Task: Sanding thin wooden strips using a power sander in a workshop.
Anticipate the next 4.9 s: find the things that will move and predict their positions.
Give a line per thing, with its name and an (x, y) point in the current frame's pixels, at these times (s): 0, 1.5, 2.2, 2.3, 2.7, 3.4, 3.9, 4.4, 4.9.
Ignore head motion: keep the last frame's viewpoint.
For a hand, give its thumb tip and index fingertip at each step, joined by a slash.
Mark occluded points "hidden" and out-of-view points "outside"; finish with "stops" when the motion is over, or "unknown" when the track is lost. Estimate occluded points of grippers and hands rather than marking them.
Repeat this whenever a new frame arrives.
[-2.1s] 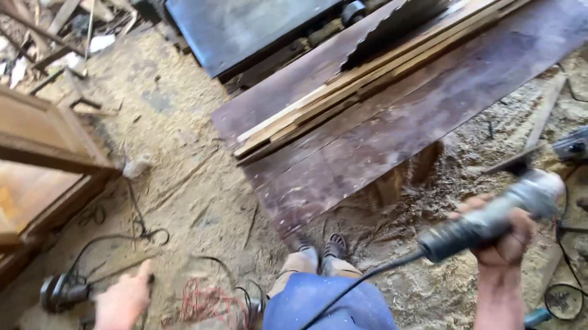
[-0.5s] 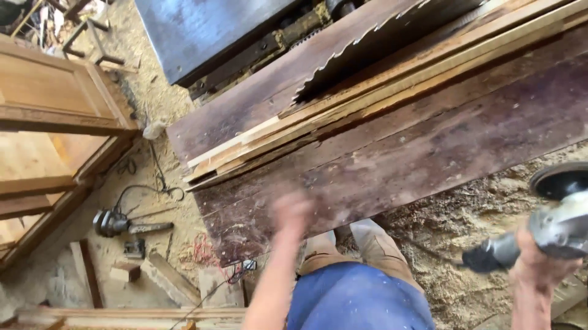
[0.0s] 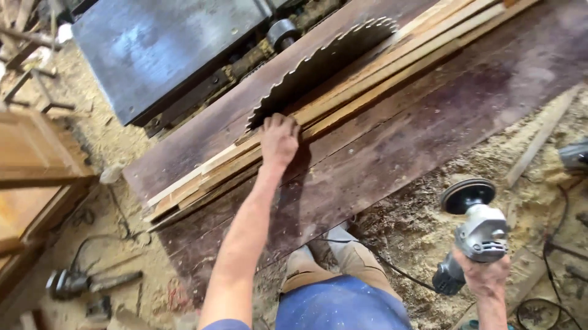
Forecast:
silver and black corded disc sander: (476, 237) (374, 186) (232, 256) (257, 247) (359, 200) (256, 242) (374, 176) (279, 221) (258, 235)
short pale wooden strip: hidden (290, 211) (272, 214) (273, 215) (278, 213) (276, 209) (280, 205) (274, 204) (272, 207)
left hand: (296, 128)/(290, 122) (212, 257)/(207, 251) (205, 259)/(195, 255) (205, 260)/(197, 255) (205, 258)/(199, 255) (206, 253)/(201, 245) stops
right hand: (453, 247)/(475, 230) (348, 202)/(368, 195) (230, 283)/(256, 258) (244, 275)/(270, 252) (344, 214)/(358, 204) (250, 266)/(276, 244) (358, 186)/(373, 182) (262, 248)/(287, 228) (249, 260)/(276, 240)

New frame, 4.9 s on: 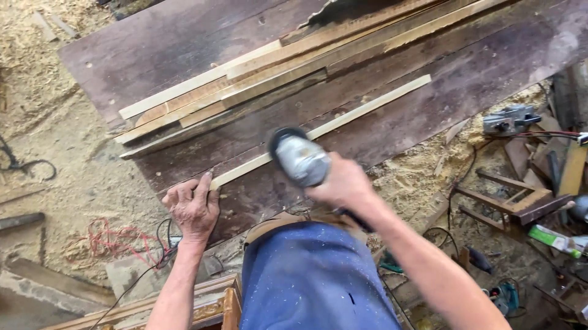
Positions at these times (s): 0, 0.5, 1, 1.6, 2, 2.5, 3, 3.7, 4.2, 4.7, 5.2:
silver and black corded disc sander: (307, 167) (469, 107) (304, 186) (460, 121) (346, 164) (329, 169) (477, 124) (350, 152) (442, 109) (335, 152) (308, 163)
short pale wooden strip: (312, 135) (313, 132) (321, 143) (323, 143) (323, 142) (316, 144) (316, 128) (314, 137) (319, 135) (318, 132) (314, 135)
left hand: (218, 186)/(210, 175) (220, 185)/(213, 174) (230, 193)/(220, 181) (230, 191)/(225, 180) (226, 193)/(219, 180) (226, 193)/(216, 187) (225, 185)/(216, 181) stops
right hand: (302, 195)/(325, 173) (446, 121)/(454, 118) (307, 212)/(323, 192) (432, 134)/(445, 127) (327, 194)/(347, 173) (319, 203)/(337, 182) (455, 139)/(464, 133) (336, 182)/(356, 163) (427, 124)/(434, 118) (319, 181)/(340, 161) (303, 190)/(325, 168)

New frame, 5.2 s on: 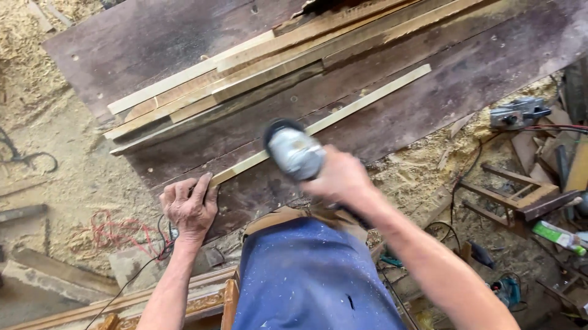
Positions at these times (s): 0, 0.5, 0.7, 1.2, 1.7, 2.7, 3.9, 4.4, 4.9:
silver and black corded disc sander: (303, 159) (450, 101) (447, 103) (358, 139) (342, 152) (357, 154) (482, 116) (286, 200) (384, 159)
short pale wooden strip: (311, 130) (313, 129) (314, 131) (313, 129) (308, 132) (316, 128) (317, 135) stops
left hand: (215, 184)/(210, 177) (217, 184)/(211, 176) (219, 183)/(213, 175) (214, 184)/(209, 177) (216, 186)/(208, 177) (223, 191)/(217, 174) (212, 189)/(220, 179) (224, 195)/(221, 179) (222, 195)/(220, 179)
right hand: (297, 188)/(321, 165) (430, 118)/(438, 109) (436, 117)/(443, 109) (337, 169)/(356, 151) (327, 185)/(348, 163) (352, 180)/(358, 162) (449, 132)/(462, 126) (292, 230)/(312, 204) (373, 181)/(389, 168)

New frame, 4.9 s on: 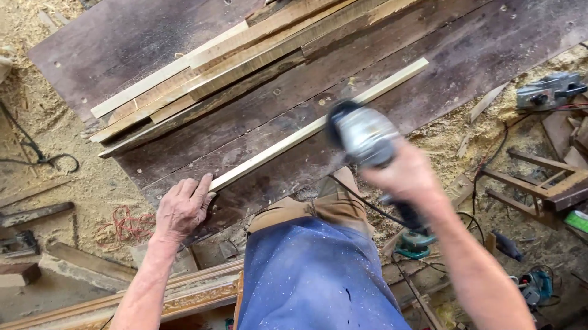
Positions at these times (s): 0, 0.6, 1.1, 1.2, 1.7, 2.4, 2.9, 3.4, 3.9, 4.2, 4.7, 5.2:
silver and black corded disc sander: (373, 150) (325, 177) (426, 132) (489, 114) (479, 172) (286, 186) (437, 103) (302, 160) (318, 169) (446, 128) (300, 173) (404, 127)
short pale wooden strip: (308, 131) (311, 134) (312, 133) (311, 129) (266, 162) (278, 147) (283, 144) (277, 146) (271, 150) stops
left hand: (210, 192)/(208, 177) (205, 188)/(210, 175) (204, 189)/(212, 173) (205, 192)/(207, 177) (335, 127)/(338, 118) (215, 188)/(209, 180) (215, 185)/(211, 180) (213, 186)/(209, 179) (209, 187)/(205, 175) (211, 189)/(205, 172) stops
right hand: (360, 175)/(381, 160) (333, 205)/(340, 187) (408, 161)/(414, 147) (461, 135)/(469, 125) (468, 171)/(482, 157) (289, 218)/(313, 193) (403, 127)/(422, 118) (293, 194)/(319, 171) (306, 205)/(333, 182) (418, 147)/(427, 137) (300, 209)/(323, 185) (376, 151)/(394, 139)

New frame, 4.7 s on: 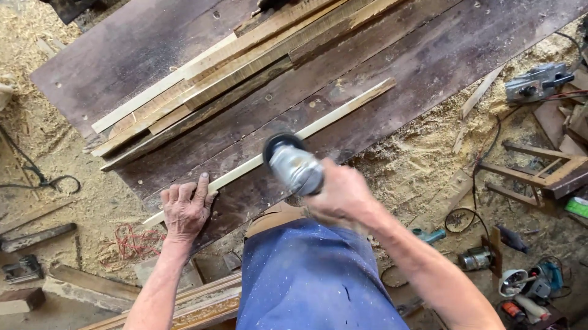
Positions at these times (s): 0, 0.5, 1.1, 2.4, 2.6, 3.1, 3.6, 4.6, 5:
silver and black corded disc sander: (299, 172) (394, 121) (284, 184) (412, 106) (383, 117) (332, 148) (404, 117) (393, 150) (328, 179)
short pale wooden strip: (271, 154) (270, 153) (265, 154) (268, 154) (263, 156) (264, 156) (265, 155) (263, 168) (265, 165)
right hand: (300, 206)/(322, 183) (369, 145)/(386, 133) (286, 215)/(307, 191) (384, 127)/(399, 120) (367, 135)/(382, 125) (323, 174)/(342, 155) (386, 136)/(399, 126) (367, 174)/(384, 162) (325, 205)/(343, 186)

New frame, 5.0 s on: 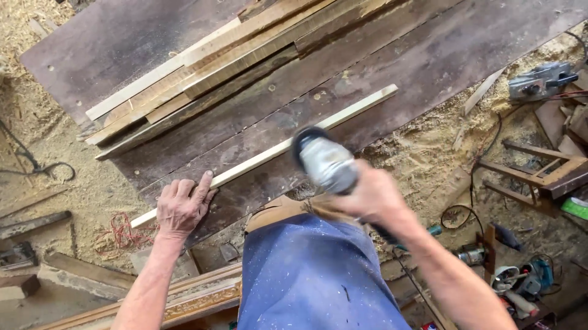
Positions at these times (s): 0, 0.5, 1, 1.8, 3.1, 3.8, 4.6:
silver and black corded disc sander: (333, 172) (445, 129) (342, 156) (309, 166) (424, 126) (398, 119) (452, 184)
short pale wooden strip: (266, 156) (264, 157) (266, 152) (266, 151) (259, 146) (260, 143) outside
left hand: (211, 189)/(210, 174) (215, 192)/(212, 171) (212, 186)/(214, 172) (215, 184)/(213, 169) (211, 182)/(213, 169) (212, 181)/(213, 167) (187, 14)/(176, 3)
right hand: (329, 198)/(347, 179) (419, 150)/(426, 139) (324, 198)/(347, 170) (308, 198)/(330, 177) (388, 144)/(403, 135) (375, 148)/(389, 133) (439, 185)/(447, 184)

